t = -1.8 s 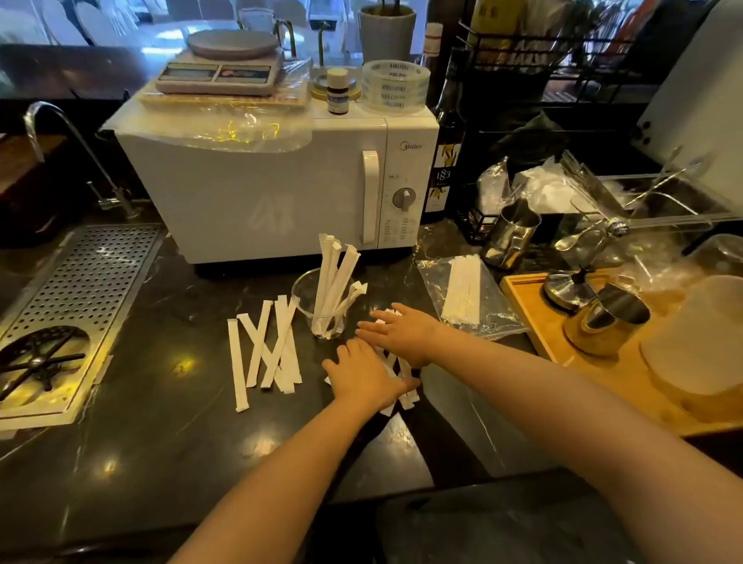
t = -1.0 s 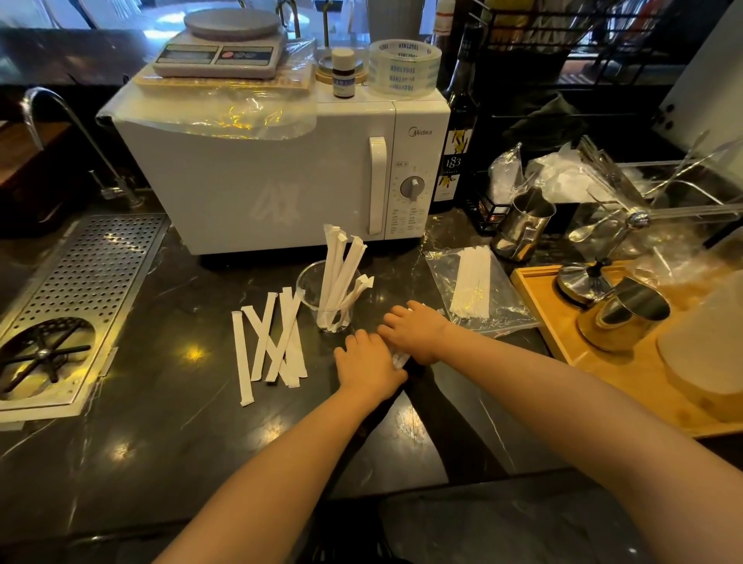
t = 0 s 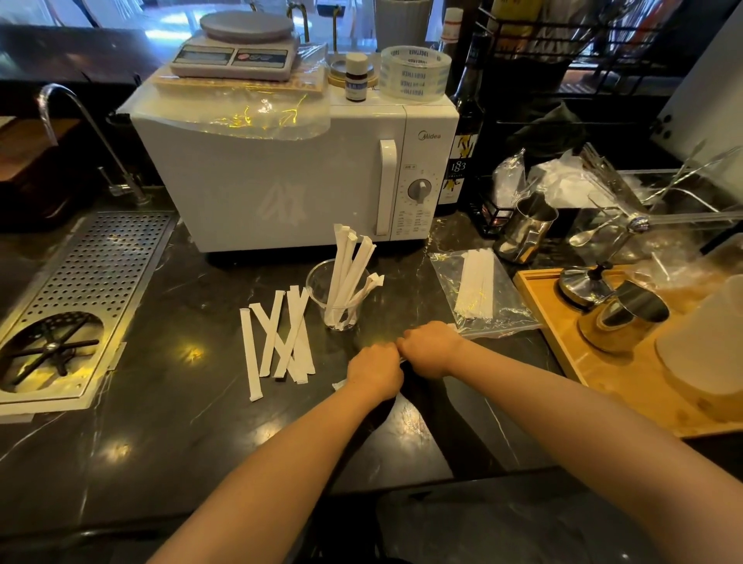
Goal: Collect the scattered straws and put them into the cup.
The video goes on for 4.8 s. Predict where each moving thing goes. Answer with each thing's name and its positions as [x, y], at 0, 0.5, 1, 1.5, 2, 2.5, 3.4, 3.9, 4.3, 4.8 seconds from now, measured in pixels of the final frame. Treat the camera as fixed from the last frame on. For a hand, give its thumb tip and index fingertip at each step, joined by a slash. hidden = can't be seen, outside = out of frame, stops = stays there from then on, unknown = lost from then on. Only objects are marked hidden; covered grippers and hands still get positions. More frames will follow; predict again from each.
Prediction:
bunch of paper-wrapped straws: [402, 358] [385, 333] [252, 332] [181, 346] [177, 347] [187, 338] [211, 309] [231, 305] [236, 296] [257, 300]
bunch of paper-wrapped straws: [280, 337] [280, 337] [280, 337] [280, 337] [270, 345] [272, 343] [246, 304] [244, 305] [244, 293] [259, 297]
left hand: [395, 362]/[389, 356] [372, 363]/[372, 369] [261, 325]/[283, 341] [201, 335]/[214, 352] [198, 333]/[205, 356] [207, 328]/[209, 351] [264, 320]/[248, 312] [273, 321]/[266, 300] [261, 307]/[261, 296] [256, 310]/[267, 302]
right hand: [409, 352]/[405, 345] [368, 347]/[372, 340] [255, 335]/[226, 290] [238, 343]/[271, 289] [240, 341]/[281, 296] [257, 341]/[266, 317] [235, 302]/[241, 288] [229, 304]/[239, 287] [210, 310]/[243, 262] [221, 297]/[228, 299]

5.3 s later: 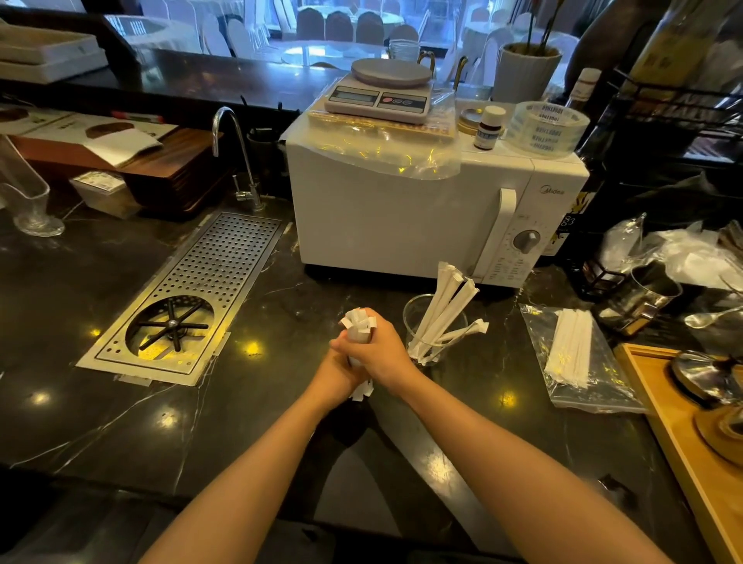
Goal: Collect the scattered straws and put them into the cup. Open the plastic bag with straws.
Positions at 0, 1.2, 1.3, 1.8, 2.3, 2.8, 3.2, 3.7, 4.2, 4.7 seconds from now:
bunch of paper-wrapped straws: [359, 344] [445, 268] [445, 275] [436, 314] hidden hidden hidden hidden hidden hidden
bunch of paper-wrapped straws: [363, 342] [451, 265] [450, 272] [441, 314] hidden hidden hidden hidden hidden hidden
left hand: [363, 369]/[358, 348] [457, 291]/[454, 271] [457, 301]/[452, 285] [445, 290]/[438, 259] [434, 292]/[440, 258] [484, 275]/[482, 225] [585, 332]/[579, 281] [595, 408]/[593, 362] [574, 390]/[568, 386] [584, 363]/[577, 364]
right hand: [328, 339]/[338, 327] [427, 237]/[431, 253] [426, 248]/[431, 262] [430, 268]/[432, 251] [428, 295]/[440, 258] [478, 270]/[498, 225] [596, 324]/[624, 285] [618, 415]/[623, 371] [621, 413]/[611, 405] [635, 383]/[628, 370]

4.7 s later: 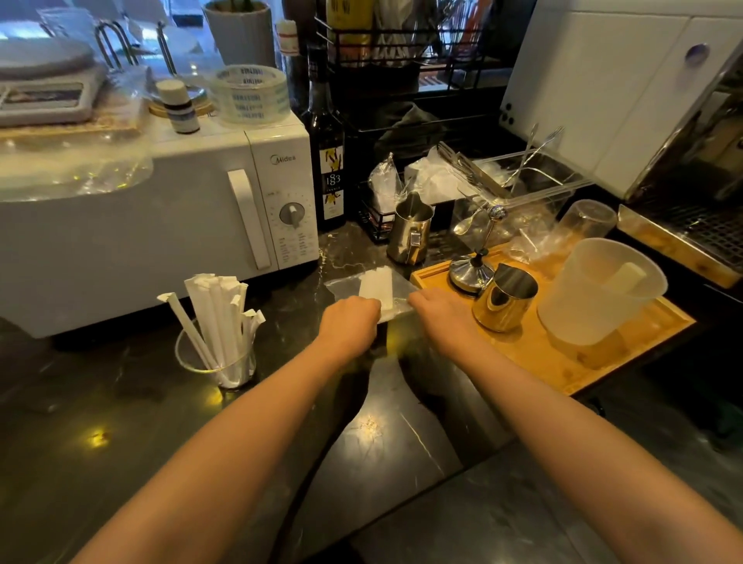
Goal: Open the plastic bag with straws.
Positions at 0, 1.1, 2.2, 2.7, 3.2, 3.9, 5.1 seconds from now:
clear plastic zip bag: [374, 294] [316, 393] [286, 403] [288, 405] [299, 403] [283, 392] [90, 554]
flat bundle of thin white straws: [376, 290] [323, 388] [293, 405] [293, 408] [305, 402] [281, 403] outside
left hand: [373, 313]/[372, 315] [318, 318]/[321, 346] [296, 333]/[291, 358] [299, 326]/[305, 367] [296, 326]/[300, 366] [240, 343]/[228, 377] [187, 428]/[125, 472]
right hand: [415, 311]/[410, 301] [307, 317]/[320, 312] [282, 351]/[278, 372] [287, 344]/[280, 364] [297, 337]/[295, 359] [335, 351]/[344, 367] unknown

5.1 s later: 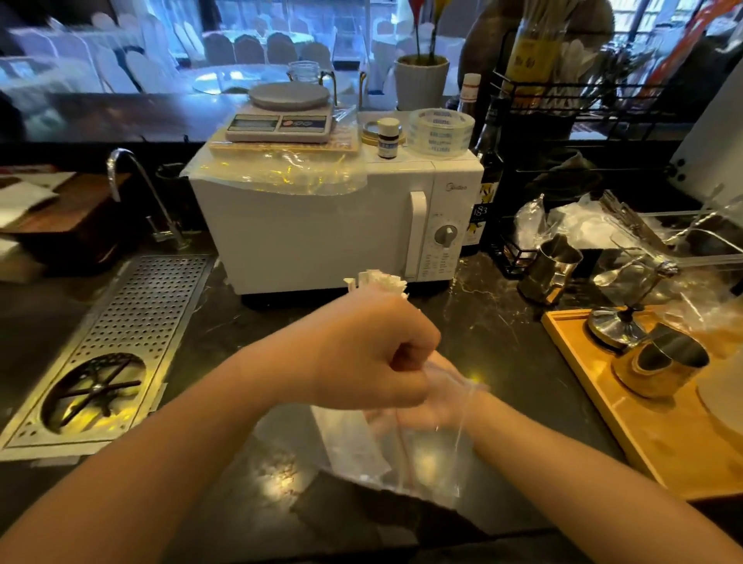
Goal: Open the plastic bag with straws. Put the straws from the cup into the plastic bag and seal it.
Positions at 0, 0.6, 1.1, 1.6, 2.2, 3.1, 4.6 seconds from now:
clear plastic zip bag: [371, 436] [364, 350] [371, 263] [372, 257] [375, 271] [366, 214] [499, 305]
flat bundle of thin white straws: [351, 440] [373, 325] [386, 240] [383, 233] [375, 274] [372, 293] hidden
left hand: [434, 373]/[405, 386] [293, 232]/[283, 247] [365, 269]/[373, 236] [377, 268]/[383, 235] [381, 283]/[380, 249] [364, 210]/[350, 208] [489, 315]/[482, 292]

